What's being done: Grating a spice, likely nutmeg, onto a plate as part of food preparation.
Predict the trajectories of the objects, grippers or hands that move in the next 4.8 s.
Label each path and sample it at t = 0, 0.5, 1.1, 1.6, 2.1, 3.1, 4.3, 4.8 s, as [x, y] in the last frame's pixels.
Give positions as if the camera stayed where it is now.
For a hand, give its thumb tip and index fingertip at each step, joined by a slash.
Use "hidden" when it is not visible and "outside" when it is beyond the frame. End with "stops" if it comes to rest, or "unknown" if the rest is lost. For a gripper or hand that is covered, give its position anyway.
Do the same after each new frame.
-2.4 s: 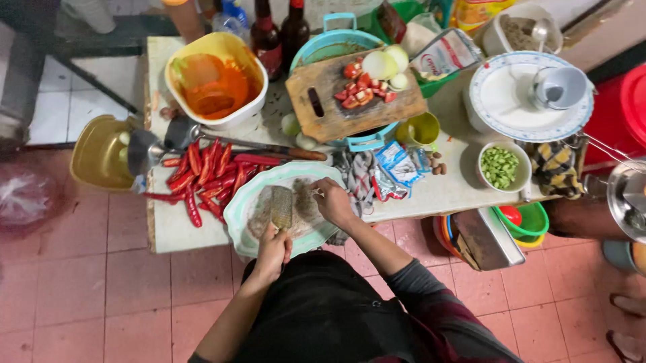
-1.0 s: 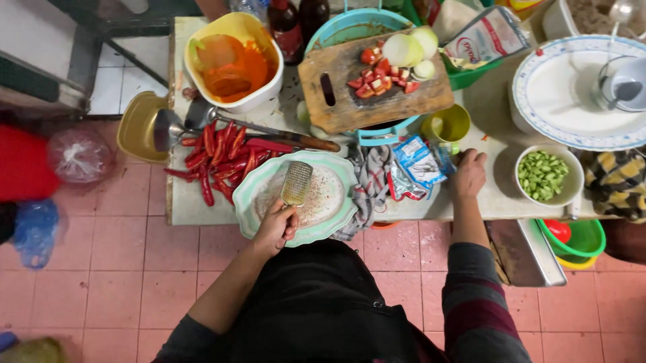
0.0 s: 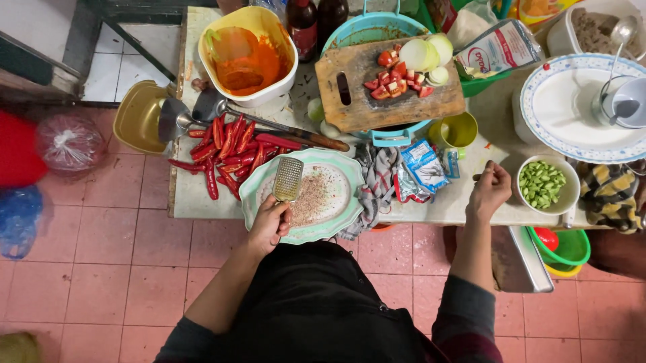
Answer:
small metal hand grater: [288, 179] [295, 187] [297, 192] [293, 201] [282, 205] [286, 204] stops
left hand: [286, 202]/[287, 200] [295, 211]/[294, 211] [295, 215]/[295, 214] [291, 220]/[290, 221] [280, 224]/[280, 220] [285, 225]/[283, 223] [287, 218]/[288, 216] [286, 220]/[288, 216]
right hand: [490, 163]/[489, 164] [369, 168]/[369, 158] [406, 167]/[407, 157] [298, 183]/[307, 189] [289, 181]/[300, 190] [294, 179]/[304, 188] [285, 184]/[295, 193] [293, 177]/[302, 183]

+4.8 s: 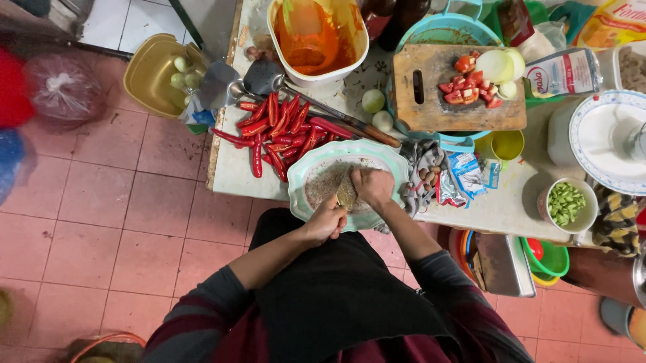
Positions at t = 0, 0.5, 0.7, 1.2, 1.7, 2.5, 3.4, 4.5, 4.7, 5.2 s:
small brown nutmeg piece: hidden hidden hidden hidden hidden hidden [359, 176] [351, 185] [350, 195] [353, 184]
right hand: [353, 168]/[357, 175] [351, 166]/[359, 180] [349, 170]/[355, 180] [343, 170]/[354, 182] [344, 175]/[355, 184] [359, 157]/[366, 175] [361, 176]/[362, 172] [354, 184]/[352, 180] [350, 195]/[352, 191] [354, 182]/[354, 181]

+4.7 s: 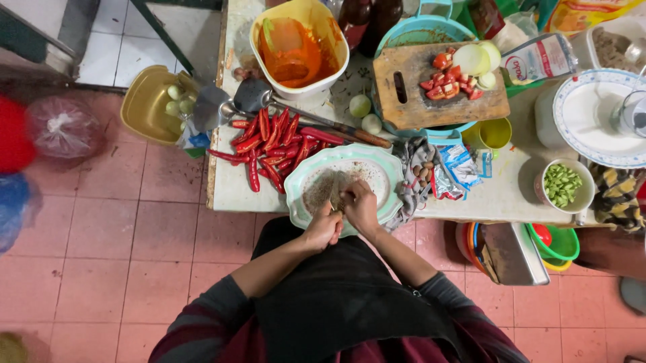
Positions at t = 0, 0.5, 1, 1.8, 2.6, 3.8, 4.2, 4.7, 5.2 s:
small brown nutmeg piece: [344, 195] [346, 184] [349, 182] [339, 191] [345, 188] [353, 175] [345, 187] [348, 183] [343, 185]
right hand: [345, 194]/[346, 191] [347, 182]/[347, 180] [349, 181]/[349, 179] [339, 189]/[340, 187] [345, 187]/[346, 186] [354, 172]/[353, 170] [347, 186]/[346, 185] [349, 180]/[349, 178] [347, 184]/[343, 183]

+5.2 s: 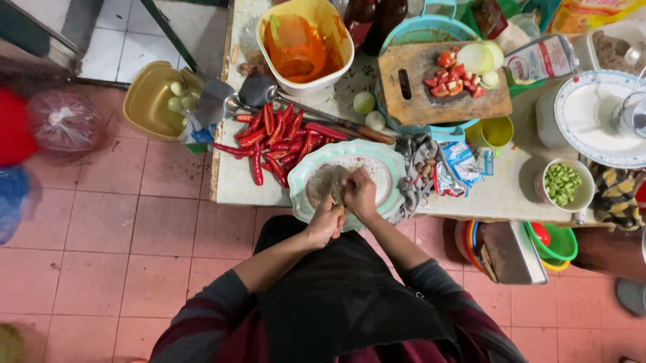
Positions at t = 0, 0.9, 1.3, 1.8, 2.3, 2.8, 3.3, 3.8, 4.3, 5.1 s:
small brown nutmeg piece: [346, 184] [358, 179] [349, 188] [369, 176] [354, 178] [346, 182] [346, 181] [344, 190] [346, 184] [361, 189]
left hand: [342, 211]/[337, 208] [343, 209]/[341, 209] [342, 210]/[343, 205] [345, 211]/[344, 210] [343, 210]/[339, 209] [341, 209]/[341, 205] [340, 207]/[340, 201] [338, 204]/[338, 199] [339, 200]/[339, 197] [324, 207]/[323, 206]
right hand: [350, 183]/[346, 182] [358, 178]/[359, 176] [349, 187]/[350, 187] [368, 174]/[369, 174] [354, 177]/[356, 176] [346, 180]/[347, 180] [345, 180]/[348, 180] [343, 188]/[347, 189] [345, 183]/[351, 186] [367, 177]/[359, 178]

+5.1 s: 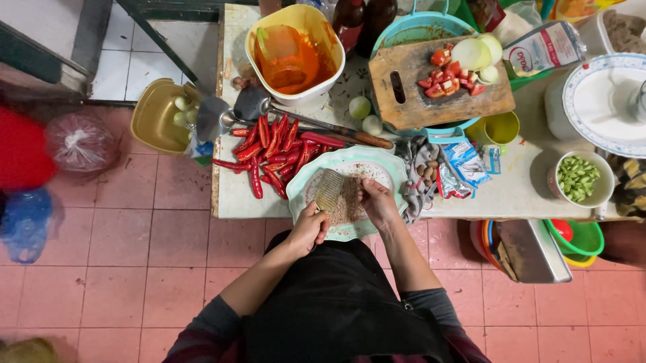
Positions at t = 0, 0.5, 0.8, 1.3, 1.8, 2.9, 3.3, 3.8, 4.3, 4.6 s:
small metal hand grater: [329, 191] [332, 193] [331, 193] [334, 193] [330, 193] [333, 189] [332, 191] [335, 188] [335, 188] [344, 186]
small brown nutmeg piece: [362, 192] [359, 188] [350, 189] [343, 181] [335, 192] [341, 183] [341, 184] [346, 185] hidden hidden
left hand: [325, 213]/[325, 213] [328, 216]/[330, 212] [329, 216]/[330, 213] [332, 214]/[332, 214] [333, 214]/[334, 207] [335, 209]/[335, 207] [334, 210]/[334, 206] [335, 210]/[335, 208] [333, 211]/[334, 208] [345, 209]/[342, 211]
right hand: [367, 180]/[359, 181] [354, 185]/[353, 185] [346, 188]/[344, 181] [343, 181]/[344, 178] [340, 191]/[337, 189] [340, 182]/[344, 181] [341, 183]/[343, 182] [344, 183]/[347, 183] [362, 181]/[362, 178] [430, 170]/[432, 172]

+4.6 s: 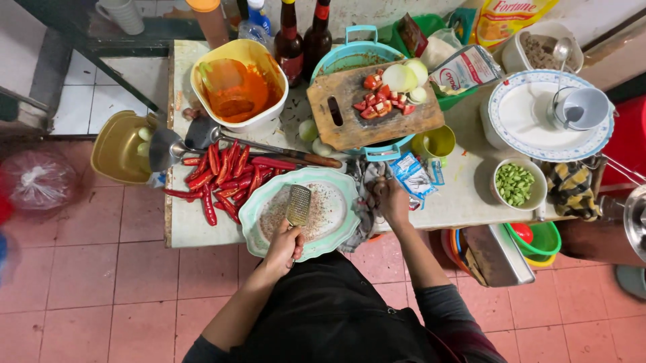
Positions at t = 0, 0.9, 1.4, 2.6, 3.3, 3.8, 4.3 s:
small metal hand grater: [298, 205] [291, 216] [263, 216] [295, 224] stops
left hand: [299, 228]/[297, 229] [299, 238]/[298, 238] [270, 239]/[270, 235] [298, 239]/[293, 238] [299, 239]/[299, 236] stops
right hand: [382, 185]/[385, 187] [355, 197]/[349, 188] [313, 234]/[296, 222] [292, 207]/[299, 209] [296, 199]/[305, 204] [296, 197]/[305, 205] [291, 205]/[301, 211]

